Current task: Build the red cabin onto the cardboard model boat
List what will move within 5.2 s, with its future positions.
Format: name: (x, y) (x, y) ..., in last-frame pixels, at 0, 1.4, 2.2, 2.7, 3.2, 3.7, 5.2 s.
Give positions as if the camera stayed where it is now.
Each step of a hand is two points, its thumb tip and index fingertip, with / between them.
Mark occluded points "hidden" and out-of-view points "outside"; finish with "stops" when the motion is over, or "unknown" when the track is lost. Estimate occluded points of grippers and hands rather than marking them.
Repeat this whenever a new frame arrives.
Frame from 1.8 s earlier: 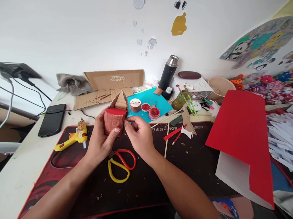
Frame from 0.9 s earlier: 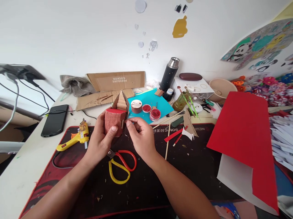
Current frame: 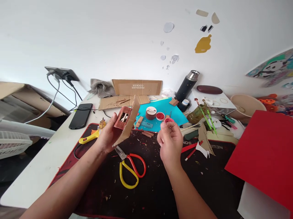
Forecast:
cardboard model boat with red cabin: (127, 120) (126, 125) (125, 130) (128, 133) (121, 126) (116, 119) (124, 120)
left hand: (118, 111)/(130, 113) (117, 115)/(131, 118) (115, 120)/(132, 128) (120, 122)/(134, 122) unknown
right hand: (163, 122)/(165, 129) (134, 157)/(143, 159) (133, 147)/(142, 153) (134, 135)/(137, 140) (166, 132)/(168, 145) (173, 146)/(167, 154) (139, 153)/(133, 162)

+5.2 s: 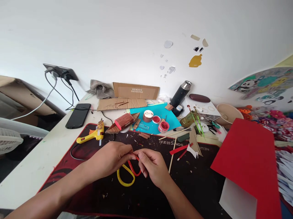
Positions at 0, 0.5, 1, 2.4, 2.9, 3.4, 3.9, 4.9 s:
cardboard model boat with red cabin: (124, 122) (124, 122) (124, 122) (132, 125) (131, 127) (94, 105) (122, 117) (146, 130)
left hand: (136, 155)/(129, 162) (109, 124)/(109, 131) (54, 96)/(53, 110) (130, 134)/(128, 114) (130, 138)/(129, 117) (99, 110)/(92, 97) (124, 123)/(124, 108) (133, 129)/(128, 118)
right hand: (139, 150)/(132, 159) (146, 143)/(138, 145) (151, 145)/(144, 149) (140, 129)/(140, 133) (139, 130)/(141, 138) (199, 140)/(200, 148) (142, 159)/(141, 152) (155, 130)/(151, 136)

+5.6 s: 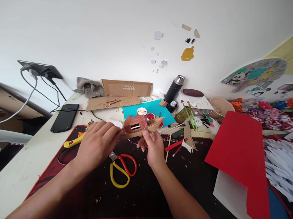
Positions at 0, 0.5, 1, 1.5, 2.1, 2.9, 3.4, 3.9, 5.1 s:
cardboard model boat with red cabin: (136, 127) (135, 128) (139, 129) (137, 132) (139, 132) (151, 139) (141, 135) (140, 134) (140, 138)
left hand: (120, 131)/(119, 134) (119, 130)/(123, 128) (101, 121)/(101, 124) (120, 131)/(126, 127) (106, 122)/(108, 125) unknown
right hand: (143, 129)/(142, 130) (142, 130)/(141, 130) (147, 130)/(145, 135) (146, 133)/(143, 138) (149, 132)/(144, 139) (164, 139)/(156, 146) (150, 137)/(148, 144) (144, 139)/(143, 142) (150, 137)/(148, 144)

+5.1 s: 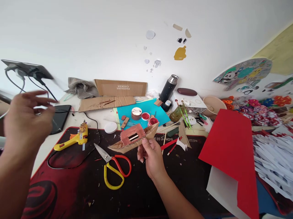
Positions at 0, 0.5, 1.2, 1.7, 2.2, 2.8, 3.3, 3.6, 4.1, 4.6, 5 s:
cardboard model boat with red cabin: (133, 137) (134, 139) (131, 141) (128, 143) (125, 136) stops
right hand: (144, 136)/(142, 144) (144, 139)/(143, 148) (142, 141)/(140, 149) (136, 144)/(138, 148) (148, 141)/(143, 137) (141, 148)/(136, 148) (126, 156)/(124, 146) (118, 164)/(119, 168) (123, 173)/(124, 183) (172, 157)/(169, 173) (148, 159)/(143, 154)

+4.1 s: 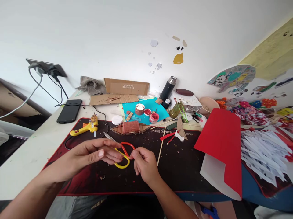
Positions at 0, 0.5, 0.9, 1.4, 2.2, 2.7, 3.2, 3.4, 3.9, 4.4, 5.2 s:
cardboard model boat with red cabin: (131, 128) (131, 128) (131, 128) (131, 127) (137, 130) (136, 140) (132, 156) (135, 153) (131, 126) (135, 127) (136, 129)
right hand: (132, 149)/(131, 160) (171, 140)/(168, 155) (151, 141)/(146, 140) (147, 137)/(144, 134) (150, 128)/(147, 137) (150, 130)/(146, 139) (140, 134)/(139, 145) (141, 132)/(138, 142) (153, 131)/(144, 132) (152, 131)/(149, 131) (153, 128)/(151, 136)

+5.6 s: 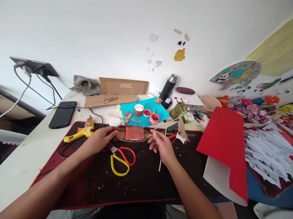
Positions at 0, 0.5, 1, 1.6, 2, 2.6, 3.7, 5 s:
cardboard model boat with red cabin: (135, 134) (135, 134) (134, 134) (135, 133) (135, 133) (135, 134) (135, 135) (121, 119)
left hand: (122, 131)/(121, 132) (119, 139)/(118, 125) (125, 141)/(125, 129) (122, 139)/(121, 122) (128, 140)/(128, 126) (130, 141)/(130, 126) (128, 139)/(131, 127) (122, 124)/(119, 114)
right hand: (153, 131)/(149, 130) (157, 135)/(152, 135) (163, 137)/(158, 139) (162, 135)/(157, 137) (157, 135)/(152, 138) (149, 134)/(146, 135) (143, 138)/(141, 130) (166, 136)/(162, 136)

